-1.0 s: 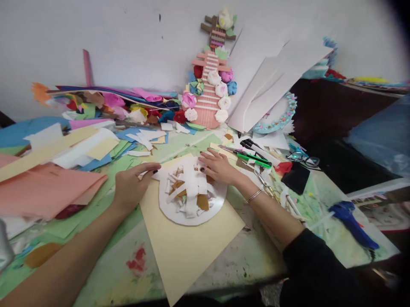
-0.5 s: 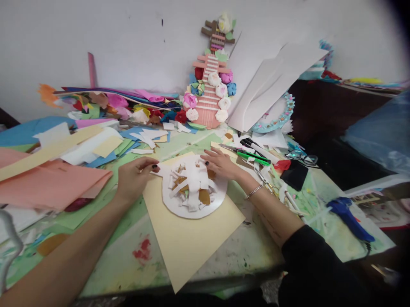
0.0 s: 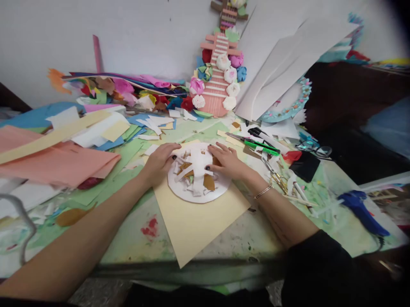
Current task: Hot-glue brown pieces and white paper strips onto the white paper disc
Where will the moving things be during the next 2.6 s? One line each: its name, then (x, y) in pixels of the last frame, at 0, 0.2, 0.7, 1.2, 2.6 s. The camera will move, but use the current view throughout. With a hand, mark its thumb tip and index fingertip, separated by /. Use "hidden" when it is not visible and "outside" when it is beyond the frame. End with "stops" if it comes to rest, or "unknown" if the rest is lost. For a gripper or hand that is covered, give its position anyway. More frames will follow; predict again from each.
white paper disc with strips: (199, 173) (199, 173) (200, 172) (207, 139) (192, 149)
left hand: (181, 155)/(188, 147) (180, 157)/(182, 147) (182, 162)/(183, 149) (167, 143)/(161, 132) (180, 153)/(180, 145)
right hand: (215, 164)/(215, 144) (222, 156)/(222, 139) (240, 157)/(236, 150) (242, 149)/(245, 146) (229, 167)/(232, 166)

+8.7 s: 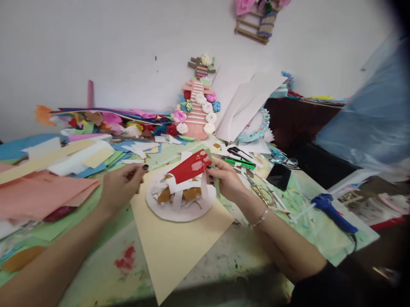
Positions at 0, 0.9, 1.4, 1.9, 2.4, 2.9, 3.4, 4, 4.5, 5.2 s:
bunch of red, green and white paper scraps: (191, 168) (185, 187) (173, 180) (194, 199) (210, 205) (189, 207) (193, 203) (186, 209) (191, 201) (192, 199)
left hand: (157, 167)/(156, 171) (188, 186)/(185, 173) (175, 179)/(173, 172) (193, 200)/(197, 198) (205, 221)/(213, 215) (191, 204)/(197, 200) (194, 202)/(204, 194) (190, 200)/(196, 202) (193, 198)/(198, 196) (195, 200)/(200, 198)
right hand: (215, 167)/(215, 165) (195, 190)/(195, 198) (231, 165)/(237, 169) (209, 177)/(220, 189) (212, 182)/(204, 190) (195, 206)/(190, 202) (199, 203)/(206, 192) (196, 204)/(197, 197) (200, 197)/(198, 198) (208, 191)/(200, 188)

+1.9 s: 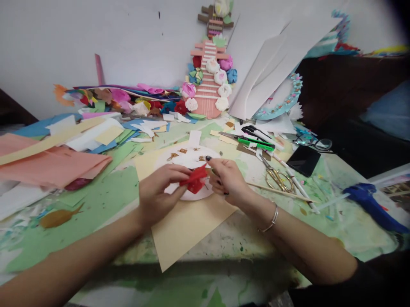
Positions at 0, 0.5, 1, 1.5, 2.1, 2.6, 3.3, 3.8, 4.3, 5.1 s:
bunch of red, green and white paper scraps: (197, 179) (214, 186) (190, 187) (196, 183) (187, 188) (195, 181) (195, 179) (197, 186) (199, 193) (192, 194)
left hand: (197, 180)/(199, 178) (208, 203)/(218, 197) (194, 184)/(199, 180) (197, 181)/(207, 174) (193, 180)/(199, 183) (197, 177)/(202, 176) (200, 180)/(205, 179) (204, 184)/(205, 179) (201, 190)/(199, 191) (190, 201)/(200, 195)
right hand: (214, 156)/(227, 170) (216, 161)/(207, 170) (197, 186)/(192, 182) (201, 183)/(211, 173) (197, 184)/(201, 177) (204, 177)/(202, 178) (212, 172)/(204, 168) (209, 174)/(209, 178) (203, 181)/(207, 176) (199, 186)/(195, 184)

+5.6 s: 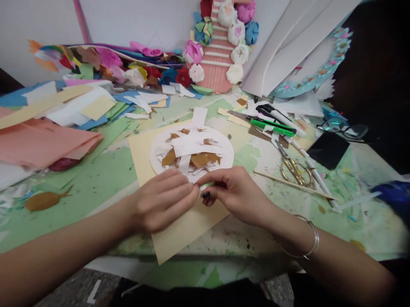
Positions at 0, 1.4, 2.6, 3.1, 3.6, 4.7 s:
bunch of red, green and white paper scraps: (202, 190) (216, 179) (207, 169) hidden hidden hidden
left hand: (200, 195)/(212, 192) (198, 156)/(204, 157) (203, 162)/(206, 165) (207, 167)/(208, 164) (207, 161)/(209, 161) (205, 164)/(210, 166)
right hand: (216, 186)/(202, 187) (230, 176)/(228, 172) (217, 159)/(215, 162) (221, 160)/(211, 157) (218, 161)/(210, 157) (215, 160)/(211, 165)

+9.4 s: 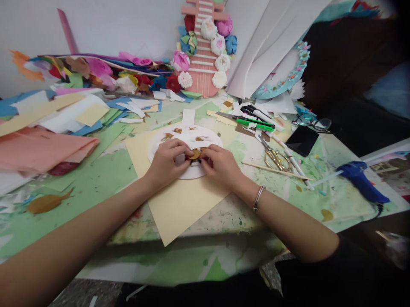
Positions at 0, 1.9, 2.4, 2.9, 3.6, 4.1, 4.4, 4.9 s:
blue hot glue gun: (359, 177) (359, 177) (363, 175) (317, 169) (239, 158) (229, 162) (227, 162) (224, 165)
left hand: (198, 155)/(201, 155) (203, 162)/(211, 162) (203, 160)/(209, 162) (206, 160)/(210, 163) (204, 155)/(206, 160) stops

